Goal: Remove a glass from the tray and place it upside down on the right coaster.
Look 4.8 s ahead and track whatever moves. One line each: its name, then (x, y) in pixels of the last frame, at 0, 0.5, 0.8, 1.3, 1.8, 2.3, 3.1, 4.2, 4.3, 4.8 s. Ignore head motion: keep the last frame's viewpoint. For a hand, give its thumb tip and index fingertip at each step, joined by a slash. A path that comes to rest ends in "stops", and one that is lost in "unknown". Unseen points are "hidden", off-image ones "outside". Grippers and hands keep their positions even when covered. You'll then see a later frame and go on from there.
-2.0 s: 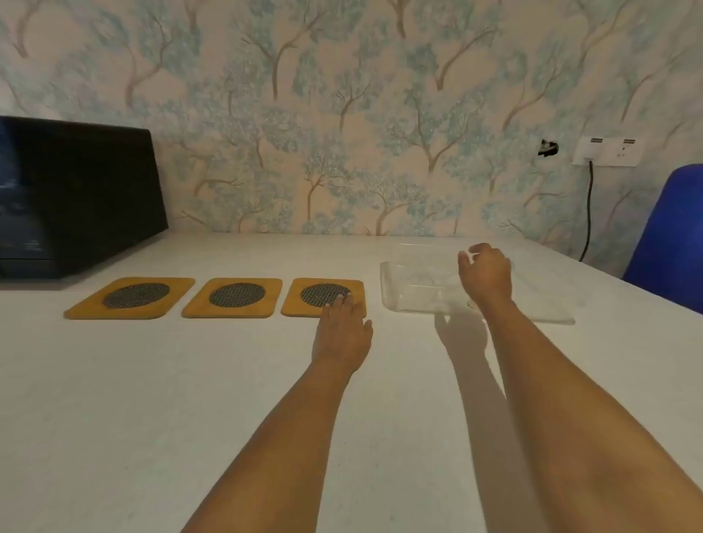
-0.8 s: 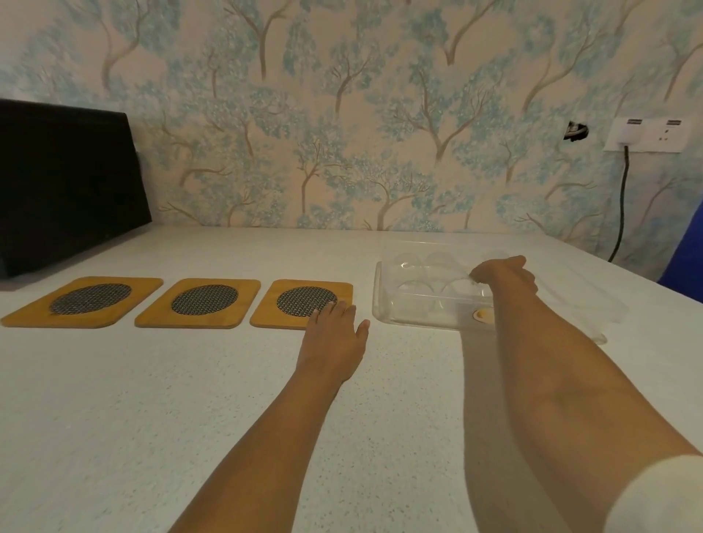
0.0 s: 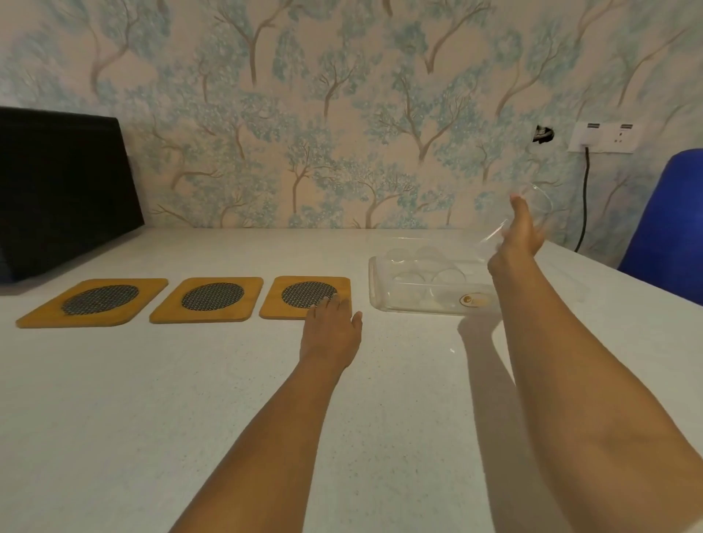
clear drinking glass: (515, 223) (428, 244) (375, 249) (333, 223) (320, 247) (312, 253) (312, 264) stops
left hand: (356, 311)/(344, 296) (305, 321)/(297, 301) (291, 322)/(284, 304) (281, 313)/(275, 298) (277, 315)/(271, 299) (278, 317)/(271, 302) (279, 318)/(271, 301) (278, 317)/(270, 300) (277, 316)/(273, 299) (346, 315)/(345, 300)
right hand: (509, 194)/(520, 219) (427, 210)/(428, 235) (344, 246)/(386, 224) (315, 209)/(374, 179) (300, 208)/(339, 207) (288, 230)/(325, 220) (285, 238)/(327, 231) (294, 242)/(336, 217) (306, 227)/(340, 206) (428, 236)/(447, 230)

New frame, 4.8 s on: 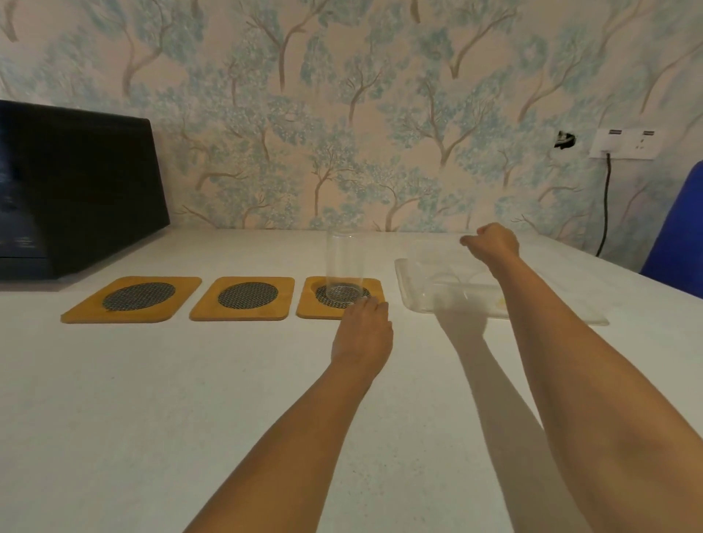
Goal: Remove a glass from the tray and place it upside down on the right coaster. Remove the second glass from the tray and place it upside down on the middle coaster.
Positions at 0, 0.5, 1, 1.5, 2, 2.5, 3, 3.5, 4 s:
clear drinking glass: (475, 284) (478, 280) (493, 264) (502, 224) (467, 229) (354, 221) (295, 227) (255, 252) (249, 262)
left hand: (385, 316)/(382, 301) (403, 313)/(389, 298) (403, 312)/(389, 297) (394, 320)/(382, 305) (339, 332)/(326, 310) (258, 339)/(247, 318) (217, 339)/(210, 323) (214, 335)/(206, 318) (218, 335)/(206, 314)
right hand: (464, 238)/(481, 233) (452, 272)/(480, 274) (468, 257)/(508, 244) (512, 189)/(530, 212) (467, 191)/(468, 215) (340, 201)/(357, 226) (259, 228)/(292, 233) (230, 214)/(290, 203) (222, 225)/(271, 219)

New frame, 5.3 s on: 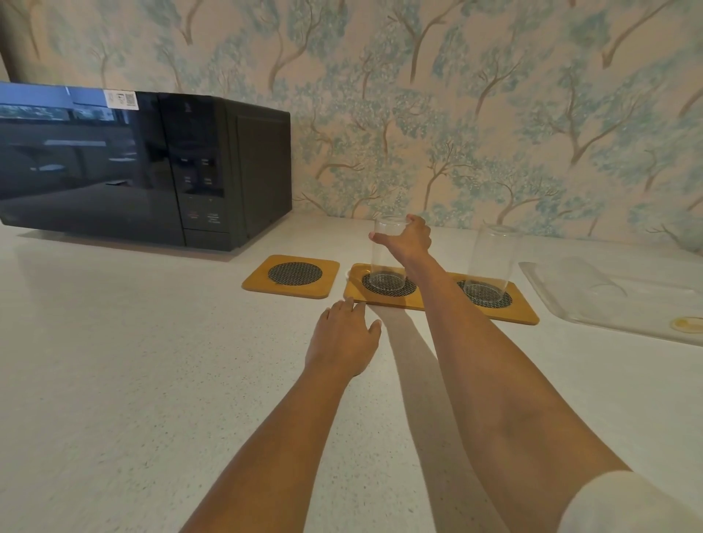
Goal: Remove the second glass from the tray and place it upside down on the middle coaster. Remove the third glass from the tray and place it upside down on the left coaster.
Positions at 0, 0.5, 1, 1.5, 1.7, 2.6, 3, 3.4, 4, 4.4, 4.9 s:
clear drinking glass: (591, 289) (591, 289) (591, 289) (591, 289) (596, 293) (609, 259) (649, 234) (620, 240) (492, 249) (393, 240) (311, 236)
left hand: (378, 318)/(359, 296) (377, 318)/(359, 298) (404, 314)/(399, 290) (556, 333)/(539, 309) (558, 329)/(536, 304) (558, 327)/(532, 309) (556, 323)/(534, 315) (605, 236)/(564, 226) (527, 220)/(467, 207) (422, 214)/(372, 198) (340, 215)/(295, 196)
right hand: (369, 233)/(407, 218) (380, 226)/(417, 208) (535, 183)/(547, 173) (595, 268)/(632, 268) (582, 269)/(610, 280) (591, 261)/(626, 255) (623, 235)/(631, 247) (572, 259)/(616, 243) (475, 290)/(499, 247) (405, 308)/(418, 279) (378, 308)/(393, 292)

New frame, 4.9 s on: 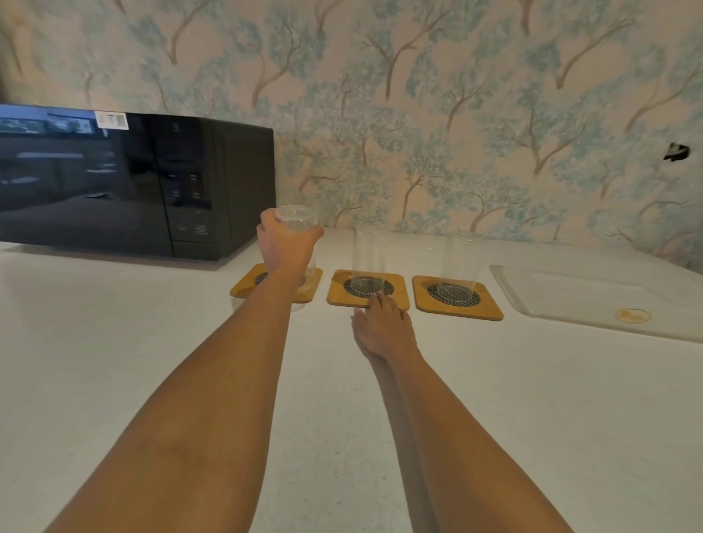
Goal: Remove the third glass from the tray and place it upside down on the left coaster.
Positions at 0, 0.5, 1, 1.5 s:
clear drinking glass: (294, 244) (278, 241) (277, 250) (282, 252)
left hand: (321, 225)/(279, 208) (303, 220)/(264, 204) (299, 230)/(260, 216) (303, 234)/(262, 220)

